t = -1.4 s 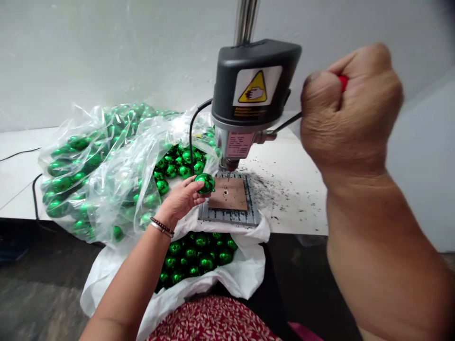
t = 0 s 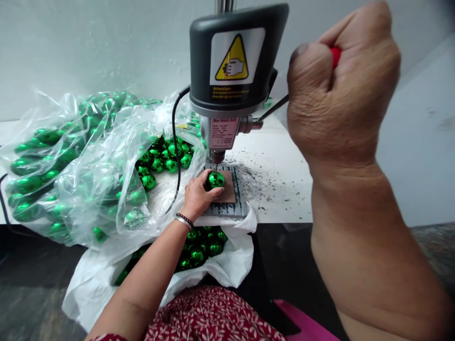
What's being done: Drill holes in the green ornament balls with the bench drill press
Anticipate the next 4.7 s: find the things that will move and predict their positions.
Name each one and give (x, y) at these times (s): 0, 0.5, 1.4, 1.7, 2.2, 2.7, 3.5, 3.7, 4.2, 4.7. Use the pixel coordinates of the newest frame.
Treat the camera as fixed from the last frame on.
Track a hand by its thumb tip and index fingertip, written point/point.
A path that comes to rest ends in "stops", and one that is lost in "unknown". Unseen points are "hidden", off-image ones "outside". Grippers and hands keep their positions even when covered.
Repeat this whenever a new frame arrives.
shiny green ornament ball: (215, 181) (216, 181) (216, 181) (215, 182) (212, 184) (184, 220) hidden hidden hidden hidden
shiny green ornament ball: hidden hidden hidden hidden hidden hidden (156, 180) (190, 188) (203, 179) (210, 177)
drill press lever with red knob: (332, 58) (321, 108) (296, 158) (289, 167) (322, 62) (326, 65) (326, 67) (325, 67) (322, 64) (325, 63)
left hand: (220, 188)/(215, 173) (220, 188)/(213, 173) (220, 188)/(213, 175) (221, 189)/(213, 174) (219, 192)/(212, 178) (185, 234)/(185, 207) (161, 189)/(160, 174) (188, 187)/(192, 179) (211, 181)/(208, 177) (217, 181)/(214, 173)
right hand: (311, 42)/(326, 55) (300, 94)/(301, 112) (278, 146)/(279, 151) (269, 158)/(272, 158) (307, 40)/(298, 73) (304, 58)/(294, 68) (303, 61)/(305, 71) (298, 61)/(308, 67) (292, 61)/(321, 64) (292, 55)/(324, 61)

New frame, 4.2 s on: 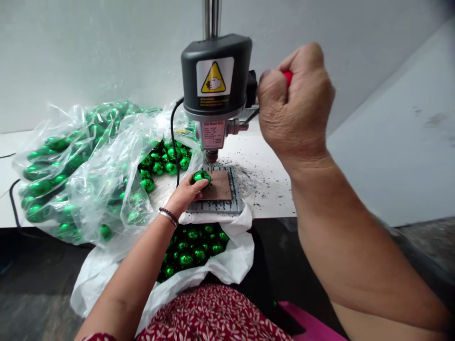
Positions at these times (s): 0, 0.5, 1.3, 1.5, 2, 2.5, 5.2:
shiny green ornament ball: (201, 179) (208, 177) (213, 180) (213, 180) (213, 182) (213, 182) hidden
white sack of ornaments: (178, 263) (178, 263) (178, 263) (178, 263) (178, 263) (178, 263) (203, 290)
drill press lever with red knob: (286, 79) (286, 78) (283, 127) (283, 131) (276, 152) (269, 165) (275, 63)
left hand: (209, 180)/(206, 177) (214, 180)/(212, 174) (217, 187)/(213, 175) (217, 187)/(213, 174) (217, 187)/(212, 173) (218, 187)/(213, 175) outside
right hand: (265, 76)/(283, 80) (264, 73)/(285, 77) (264, 117)/(269, 121) (263, 122)/(268, 125) (256, 143)/(263, 145) (253, 151)/(260, 152) (316, 255)/(314, 245)

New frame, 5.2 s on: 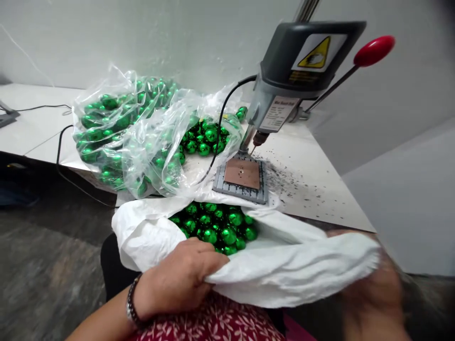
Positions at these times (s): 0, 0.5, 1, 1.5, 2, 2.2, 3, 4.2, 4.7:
shiny green ornament ball: (178, 159) (178, 159) (178, 159) (198, 162) (225, 166) (234, 182) (235, 163) (243, 167) (243, 168)
white sack of ornaments: (227, 248) (218, 255) (211, 253) (217, 238) (222, 232) stops
drill press lever with red knob: (374, 51) (374, 51) (374, 51) (374, 51) (374, 51) (374, 51) (374, 51) (374, 51) (369, 62)
left hand: (212, 287)/(220, 285) (164, 229)/(159, 204) (142, 207)/(148, 184) (184, 159)/(187, 156) (229, 156)/(227, 160) (241, 174)/(238, 174) (243, 164)/(238, 162) (248, 174)/(246, 162) (248, 175)/(245, 162)

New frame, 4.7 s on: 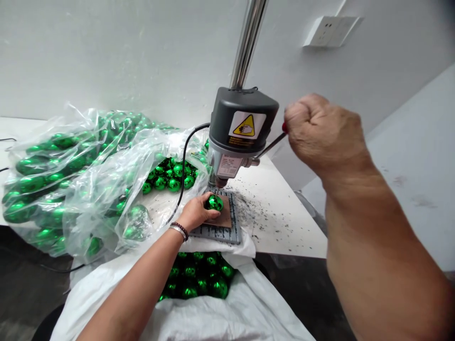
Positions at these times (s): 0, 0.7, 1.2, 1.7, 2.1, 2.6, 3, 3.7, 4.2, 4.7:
shiny green ornament ball: (214, 204) (215, 204) (214, 205) (214, 204) (198, 248) hidden hidden hidden hidden hidden
shiny green ornament ball: (138, 213) (138, 213) (138, 213) (138, 213) (138, 213) (158, 203) (177, 193) (204, 206) (208, 204) (206, 200)
drill press lever with red knob: (291, 126) (295, 170) (285, 193) (285, 194) (305, 141) (301, 142) (301, 140) (302, 130) (306, 132) (306, 132)
left hand: (218, 213)/(215, 197) (219, 213)/(217, 198) (219, 214)/(216, 197) (219, 213)/(216, 198) (205, 255)/(205, 229) (141, 219)/(139, 214) (178, 196)/(178, 182) (208, 212)/(206, 196) (210, 210)/(212, 196) (211, 206)/(205, 192)
right hand: (294, 103)/(285, 124) (285, 161)/(283, 170) (273, 178)/(273, 182) (276, 178)/(275, 182) (298, 120)/(284, 129) (288, 126)/(281, 134) (289, 120)/(283, 133) (289, 117)/(290, 133) (288, 121)/(301, 133) (289, 119)/(301, 133)

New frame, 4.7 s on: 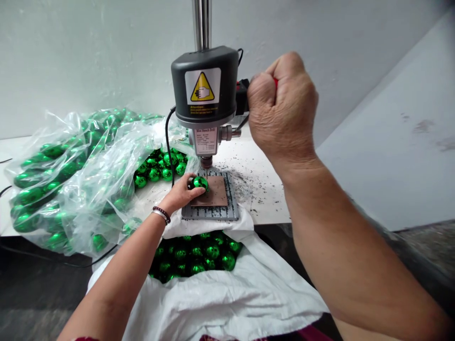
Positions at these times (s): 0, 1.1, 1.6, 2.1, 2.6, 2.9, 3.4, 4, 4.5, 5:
shiny green ornament ball: (199, 185) (201, 183) (204, 183) (208, 186) (207, 184) (208, 185) (209, 184) (208, 185) (208, 185) (192, 217)
drill press lever with red knob: (274, 86) (275, 85) (275, 85) (274, 85) (265, 65) (277, 96) (275, 123) (268, 148) (274, 123) (271, 79)
left hand: (204, 189)/(198, 177) (206, 186)/(204, 179) (210, 190)/(206, 177) (214, 194)/(209, 176) (213, 194)/(209, 179) (214, 194)/(209, 178) (213, 195)/(208, 176) (213, 196)/(209, 176) (214, 196)/(210, 178) (196, 223)/(203, 212)
right hand: (256, 76)/(268, 87) (256, 76)/(268, 87) (257, 76)/(269, 87) (257, 71)/(268, 84) (252, 60)/(263, 71) (262, 87)/(269, 101) (259, 112)/(264, 125) (254, 138)/(256, 143) (257, 116)/(260, 127) (257, 71)/(265, 84)

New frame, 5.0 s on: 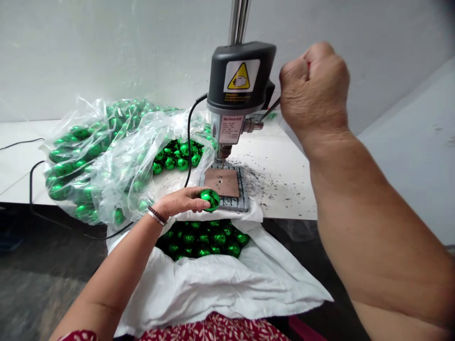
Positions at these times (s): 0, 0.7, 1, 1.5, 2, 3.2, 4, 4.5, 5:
shiny green ornament ball: (145, 206) (168, 194) (178, 189) (197, 180) (209, 174) (222, 176) (221, 176) (221, 176) (215, 181)
drill press lever with red knob: (306, 71) (309, 67) (309, 67) (308, 68) (307, 66) (308, 66) (296, 128) (285, 150) (308, 76)
left hand: (212, 205)/(217, 198) (149, 204)/(151, 198) (145, 204)/(148, 205) (198, 173)/(201, 168) (219, 176)/(213, 168) (229, 183)/(224, 170) (228, 183)/(225, 171) (228, 184)/(224, 172) (222, 186)/(220, 179)
right hand: (291, 63)/(300, 75) (295, 62)/(303, 72) (297, 62)/(304, 71) (291, 61)/(300, 73) (290, 60)/(304, 71) (292, 60)/(304, 71) (282, 120)/(282, 127) (270, 146)/(271, 149) (294, 60)/(297, 75)

